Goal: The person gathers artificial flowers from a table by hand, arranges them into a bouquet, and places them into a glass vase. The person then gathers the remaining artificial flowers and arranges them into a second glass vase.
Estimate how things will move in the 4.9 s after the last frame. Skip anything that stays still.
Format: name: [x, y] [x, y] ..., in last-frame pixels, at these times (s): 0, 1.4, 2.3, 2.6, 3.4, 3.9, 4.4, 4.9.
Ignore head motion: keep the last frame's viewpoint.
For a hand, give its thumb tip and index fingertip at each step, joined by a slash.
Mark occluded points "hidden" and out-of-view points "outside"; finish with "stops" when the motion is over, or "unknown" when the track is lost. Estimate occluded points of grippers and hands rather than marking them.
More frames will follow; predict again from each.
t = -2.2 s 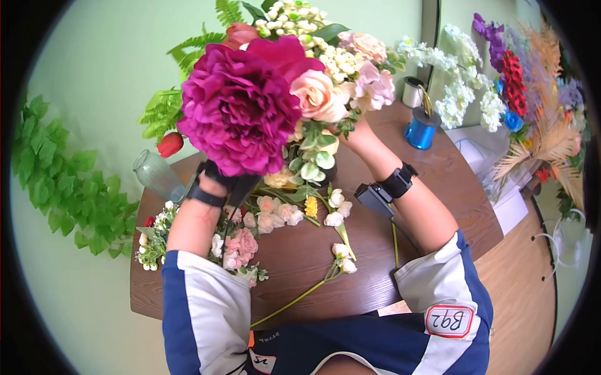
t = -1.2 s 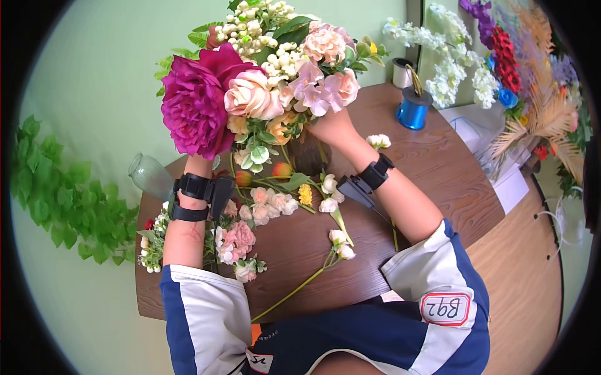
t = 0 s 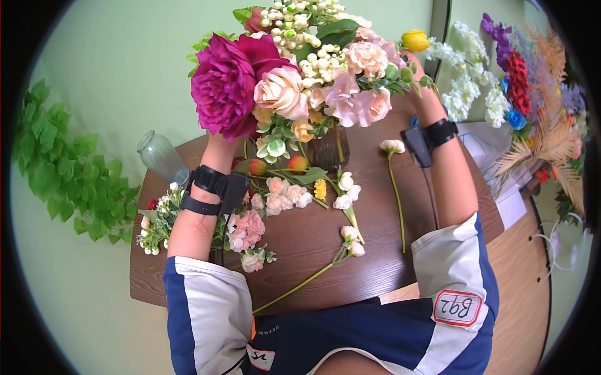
large bouquet with magenta peony: [296, 80] [299, 84] [301, 74] [320, 75] [296, 68] [293, 69] [304, 60] [293, 65]
dark glass vase: [328, 148] [328, 148] [328, 148] [328, 148] hidden hidden hidden [315, 155]
right hand: [383, 56]/[376, 47] [363, 47]/[351, 34] [342, 105]/[326, 83] [329, 71]/[316, 57] [347, 33]/[337, 25] [366, 47]/[358, 33] [415, 36]/[402, 29] [339, 98]/[317, 63]

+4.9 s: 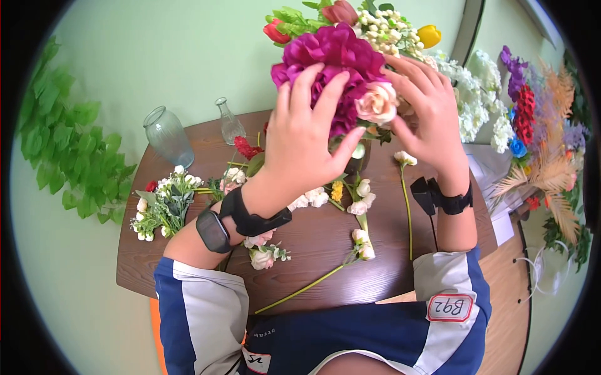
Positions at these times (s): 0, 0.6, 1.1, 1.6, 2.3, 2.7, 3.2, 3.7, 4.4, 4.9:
large bouquet with magenta peony: [357, 66] [366, 61] [374, 58] [375, 55] [400, 67] [401, 73] stops
dark glass vase: [357, 157] [359, 139] [374, 125] [366, 119] [377, 129] stops
white two-bloom flower stem: [340, 267] [340, 267] [340, 267] [340, 267] [340, 267] [340, 267] [331, 231] [412, 141] [445, 151] [421, 160]
pink and white flower bunch: [261, 244] [261, 244] [261, 244] [261, 244] [261, 244] [261, 244] [261, 244] [272, 210] [293, 175] [286, 168]
red multi-bloom flower stem: hidden hidden hidden [258, 150] [258, 150] [258, 150] [258, 150] [258, 150] [258, 150] [296, 113]
left hand: [352, 129]/[345, 78] [350, 102]/[334, 58] [363, 93]/[354, 52] [269, 57]/[234, 24] [275, 228]/[283, 191] [259, 189]/[266, 167] [159, 228]/[165, 218] [232, 242]/[223, 235] [243, 191]/[236, 190] [252, 195]/[246, 184]
right hand: [395, 107]/[384, 71] [403, 97]/[395, 74] [410, 92]/[404, 69] [362, 115]/[391, 111] [377, 117]/[393, 100] [377, 190]/[386, 174] [349, 228]/[349, 223] [435, 149]/[426, 155] [447, 152]/[441, 147] [410, 177]/[405, 170]

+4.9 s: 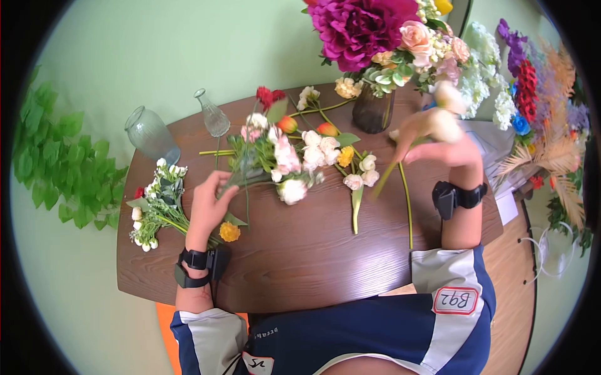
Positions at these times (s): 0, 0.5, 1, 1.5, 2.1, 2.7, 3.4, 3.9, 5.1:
white two-bloom flower stem: [418, 141] [326, 165] [293, 206] [319, 194] [326, 209] stops
pink and white flower bunch: [268, 157] [184, 137] [240, 171] [255, 184] [232, 175] [242, 174] [275, 143] [244, 140] [266, 140]
red multi-bloom flower stem: [266, 97] hidden hidden hidden hidden hidden [187, 203] [199, 115] [239, 150]
left hand: [235, 189]/[229, 177] [185, 174]/[193, 177] [218, 188]/[217, 195] [231, 196]/[227, 186] [201, 177]/[206, 171] [236, 199]/[231, 212] [248, 196]/[264, 199] [220, 187]/[236, 186] [256, 198]/[256, 193]
right hand: [406, 161]/[400, 152] [323, 174]/[325, 170] [293, 206]/[297, 198] [328, 191]/[329, 186] [297, 196]/[295, 185] [338, 125]/[338, 115] [298, 175]/[298, 174] [329, 138]/[325, 118] [287, 198]/[281, 193]

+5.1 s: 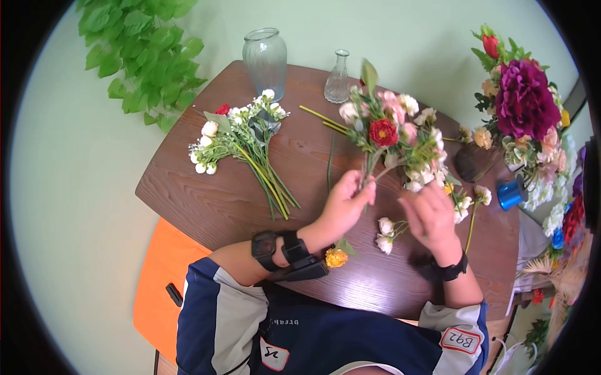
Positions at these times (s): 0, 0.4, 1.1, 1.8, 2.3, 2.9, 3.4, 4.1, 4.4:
pink and white flower bunch: [394, 136] [367, 107] [362, 93] [375, 126] [411, 127] [382, 86] [326, 57] [293, 59] [273, 57]
red multi-bloom flower stem: [382, 132] [470, 77] [361, 110] stops
small red flower stem: hidden [328, 37] [389, 78] [309, 79] [338, 33] [389, 42] [423, 51] [393, 101] [353, 109]
left hand: [374, 185]/[374, 180] [347, 152]/[352, 154] [350, 150]/[376, 164] [377, 206]/[383, 186] [381, 203]/[387, 177] [345, 149]/[342, 144] [321, 124]/[326, 128] [321, 126]/[312, 148] [301, 116]/[302, 145]
right hand: [408, 202]/[410, 195] [477, 185]/[479, 180] [422, 206]/[412, 185] [390, 221]/[380, 222] [418, 190]/[410, 198] [471, 167]/[462, 168] [454, 162]/[446, 166] [443, 198]/[454, 194] [407, 208]/[414, 206]

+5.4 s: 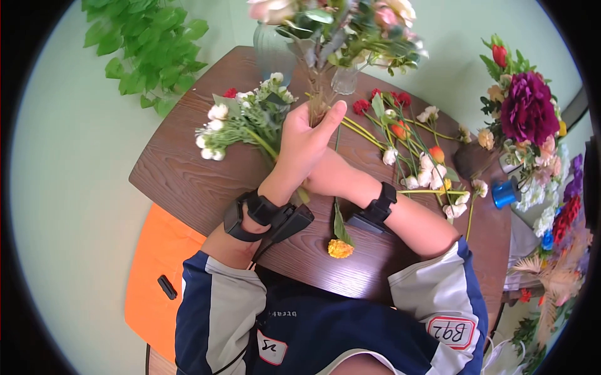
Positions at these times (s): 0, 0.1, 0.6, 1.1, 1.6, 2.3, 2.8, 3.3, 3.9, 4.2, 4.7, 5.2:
pink and white flower bunch: [333, 33] [329, 33] [278, 40] [276, 45] [238, 42] [244, 42] [304, 51] [310, 58] [253, 47] [263, 47] [287, 39] [273, 40]
yellow pompom flower stem: [340, 248] [348, 246] [355, 246] stops
cream two-bloom flower stem: [218, 112] [233, 120] [299, 84] [407, 47] [358, 70] [415, 108] stops
white bud sprig with greenery: [230, 136] [249, 138] [346, 93] [349, 139] [349, 139] [335, 139] [400, 91] [411, 111] [444, 117] [448, 119] [429, 132] [410, 133]
white bud sprig with greenery: [268, 105] [273, 103] [341, 68] [362, 113] [362, 113] [354, 118] [367, 98] [345, 97] [325, 95] [330, 101] [305, 114] [334, 105]
red flower stem with yellow center: [230, 94] [240, 98] [292, 92] [346, 91] [346, 91] [346, 91] [360, 78] [373, 65] [323, 26] [333, 31] [340, 30] [347, 29]
red pompom flower stem: hidden hidden hidden [317, 110] [317, 110] [317, 110] hidden hidden [439, 57] [431, 57] [414, 57] [411, 81]
left hand: [340, 103]/[328, 123] [343, 108]/[330, 124] [322, 102]/[321, 120] [315, 102]/[310, 124] [288, 91]/[283, 107] [294, 95]/[288, 109] [341, 118]/[339, 116] [343, 120]/[335, 110] [306, 93]/[315, 92] [312, 94]/[324, 96] [312, 98]/[309, 102] [319, 100]/[327, 101]
right hand: [291, 178]/[283, 169] [307, 172]/[307, 154] [386, 127]/[393, 129] [456, 118]/[454, 122] [418, 125]/[415, 130] [371, 170]/[383, 153] [388, 142]/[391, 134] [406, 129]/[392, 136] [457, 112]/[442, 114] [456, 111]/[440, 115] [460, 115]/[447, 126] [425, 153]/[425, 148]

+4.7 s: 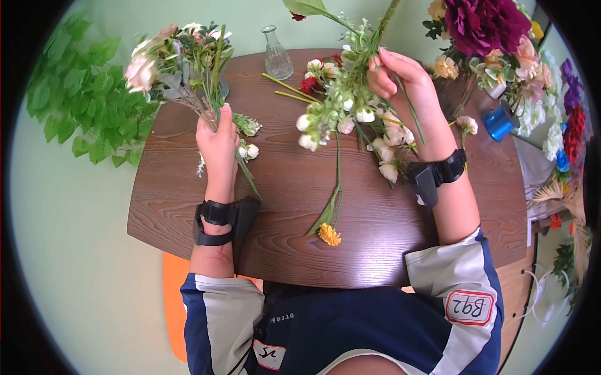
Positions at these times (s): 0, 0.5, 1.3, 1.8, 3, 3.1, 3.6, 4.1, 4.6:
pink and white flower bunch: [178, 66] [156, 80] [222, 59] [247, 62] [177, 79] [172, 80] [186, 71] [185, 55] [235, 40]
white bud sprig with greenery: [340, 89] [334, 97] [376, 114] stops
white bud sprig with greenery: [230, 122] [248, 102] [301, 137] [315, 105] [330, 63] [315, 37] [280, 123] [330, 61] [357, 17]
red flower stem with yellow center: [223, 28] [228, 25] [327, 55] hidden [319, 13] [314, 34] [163, 191] [142, 158] [169, 97]
red pompom flower stem: [298, 14] [296, 43] [293, 108] stops
left hand: [226, 106]/[227, 110] [225, 108]/[233, 105] [278, 126]/[276, 128] [281, 129]/[283, 132] [230, 111]/[237, 101] [225, 110]/[232, 99] [237, 115]/[232, 124] [190, 104]/[207, 115] [222, 111]/[237, 116]
right hand: [386, 51]/[373, 70] [367, 111]/[366, 105] [303, 136]/[313, 127] [308, 147]/[306, 132] [345, 99]/[339, 85] [352, 97]/[345, 84] [305, 164]/[295, 157] [339, 119]/[324, 108] [359, 100]/[352, 84]

